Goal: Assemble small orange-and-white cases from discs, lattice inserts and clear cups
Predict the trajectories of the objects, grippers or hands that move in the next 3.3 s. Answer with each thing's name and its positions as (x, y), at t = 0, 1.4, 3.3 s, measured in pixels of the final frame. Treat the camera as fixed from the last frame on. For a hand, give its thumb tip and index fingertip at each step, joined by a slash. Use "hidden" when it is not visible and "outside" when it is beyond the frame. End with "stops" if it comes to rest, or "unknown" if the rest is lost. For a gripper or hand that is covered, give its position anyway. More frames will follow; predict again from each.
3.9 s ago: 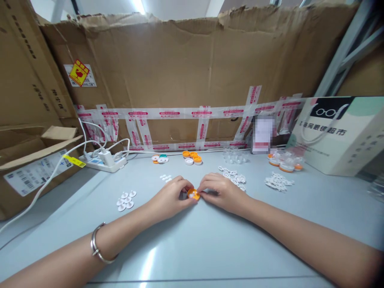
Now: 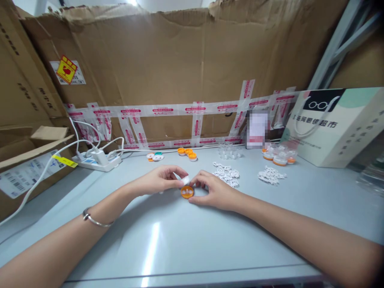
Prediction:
white round cover disc: (185, 180) (187, 190) (187, 190)
left hand: (186, 183)/(188, 177) (188, 196)/(196, 189) (177, 178)/(180, 175)
right hand: (191, 201)/(190, 189) (192, 199)/(188, 191) (266, 163)/(266, 162)

